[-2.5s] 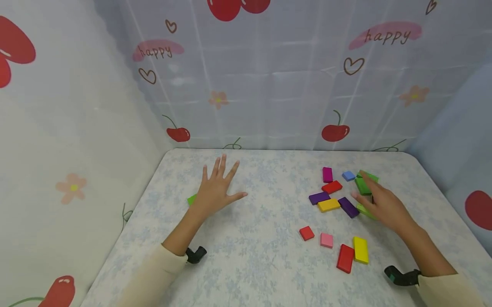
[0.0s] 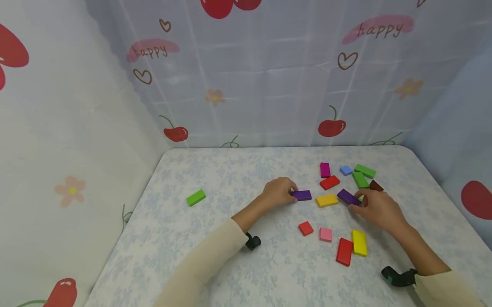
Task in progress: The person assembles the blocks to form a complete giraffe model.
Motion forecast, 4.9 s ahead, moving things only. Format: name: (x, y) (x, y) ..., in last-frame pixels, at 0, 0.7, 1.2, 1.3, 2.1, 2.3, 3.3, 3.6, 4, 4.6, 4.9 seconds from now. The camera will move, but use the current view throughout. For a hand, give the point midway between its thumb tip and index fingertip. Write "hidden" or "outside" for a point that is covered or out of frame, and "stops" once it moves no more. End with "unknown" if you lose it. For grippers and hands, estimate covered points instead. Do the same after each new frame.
purple rectangular block: (301, 195) (281, 198) (263, 199) (261, 199) (247, 201) stops
purple rectangular block: (348, 198) (335, 193) (318, 189) (315, 188) (287, 191) (282, 195) (257, 217) (256, 217) (255, 217) (251, 213) (249, 211)
left hand: (299, 197) (279, 199) (262, 200) (259, 200) (245, 200) stops
right hand: (354, 205) (341, 199) (324, 194) (321, 194) (294, 196) (288, 200) (262, 220) (263, 218) (261, 219) (257, 214) (254, 212)

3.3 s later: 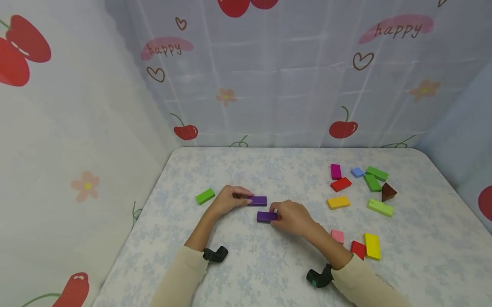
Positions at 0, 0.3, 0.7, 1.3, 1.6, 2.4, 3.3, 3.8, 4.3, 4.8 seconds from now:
purple rectangular block: (267, 217) (266, 217) (265, 217) (261, 213) (259, 211) stops
right hand: (272, 220) (273, 219) (271, 219) (267, 214) (265, 213) (263, 212) (299, 202) (329, 201) (342, 206) (344, 208)

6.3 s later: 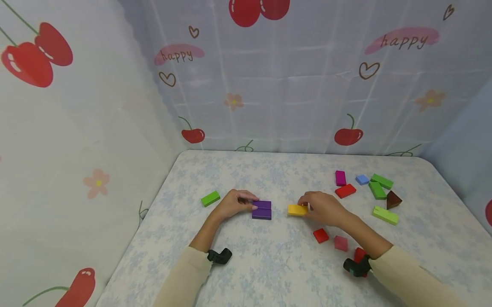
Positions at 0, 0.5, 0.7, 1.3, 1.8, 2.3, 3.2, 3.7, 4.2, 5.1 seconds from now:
orange-yellow rectangular block: (298, 211) (290, 209) (290, 209) (288, 209) (284, 207) stops
right hand: (303, 212) (296, 212) (299, 213) (298, 212) (294, 212) (291, 210) (290, 210) (295, 209) (324, 204) (345, 195)

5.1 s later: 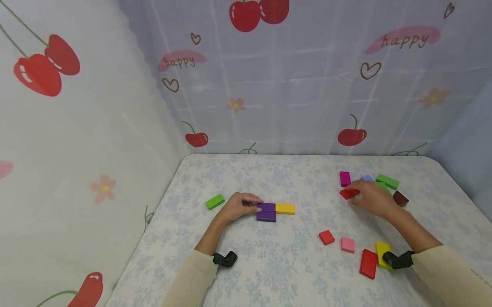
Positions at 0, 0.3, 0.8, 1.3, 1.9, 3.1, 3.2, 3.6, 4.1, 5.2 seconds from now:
red rectangular block: (350, 194) (350, 194) (348, 194) (346, 195) (333, 199) (301, 224) (300, 225) (300, 225) (298, 224) (287, 216)
right hand: (349, 196) (350, 197) (351, 199) (349, 197) (337, 202) (304, 226) (303, 227) (307, 229) (307, 232) (296, 226)

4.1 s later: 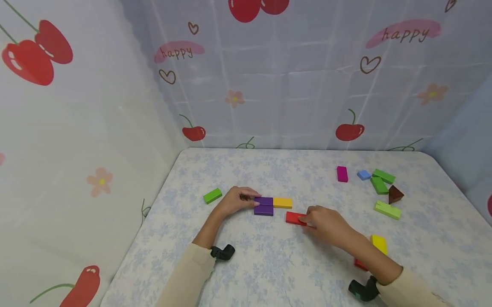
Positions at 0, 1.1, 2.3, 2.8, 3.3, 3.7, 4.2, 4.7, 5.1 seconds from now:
red rectangular block: (296, 218) (285, 211) stops
lime green long block: (387, 210) (387, 210) (387, 210) (387, 210) (387, 210) (386, 213) (379, 216) (375, 218) (365, 216)
right hand: (304, 227) (294, 221) (311, 213) (341, 210) (376, 214) (383, 216) (377, 218) (377, 220) (369, 219)

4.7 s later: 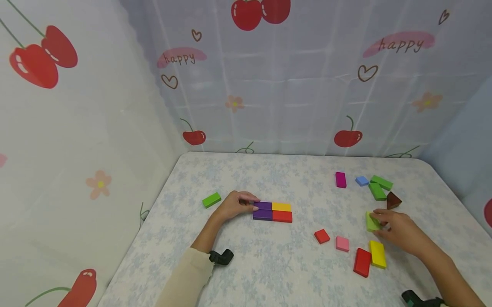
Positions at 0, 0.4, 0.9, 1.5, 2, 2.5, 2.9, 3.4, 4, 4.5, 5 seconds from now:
lime green long block: (373, 222) (363, 220) (344, 222) (313, 228) (291, 239) (277, 245) (277, 243) (273, 240) (262, 230) (257, 227) (257, 226)
right hand: (375, 225) (367, 224) (347, 226) (318, 233) (293, 242) (280, 248) (283, 250) (276, 246) (265, 237) (260, 233) (259, 231)

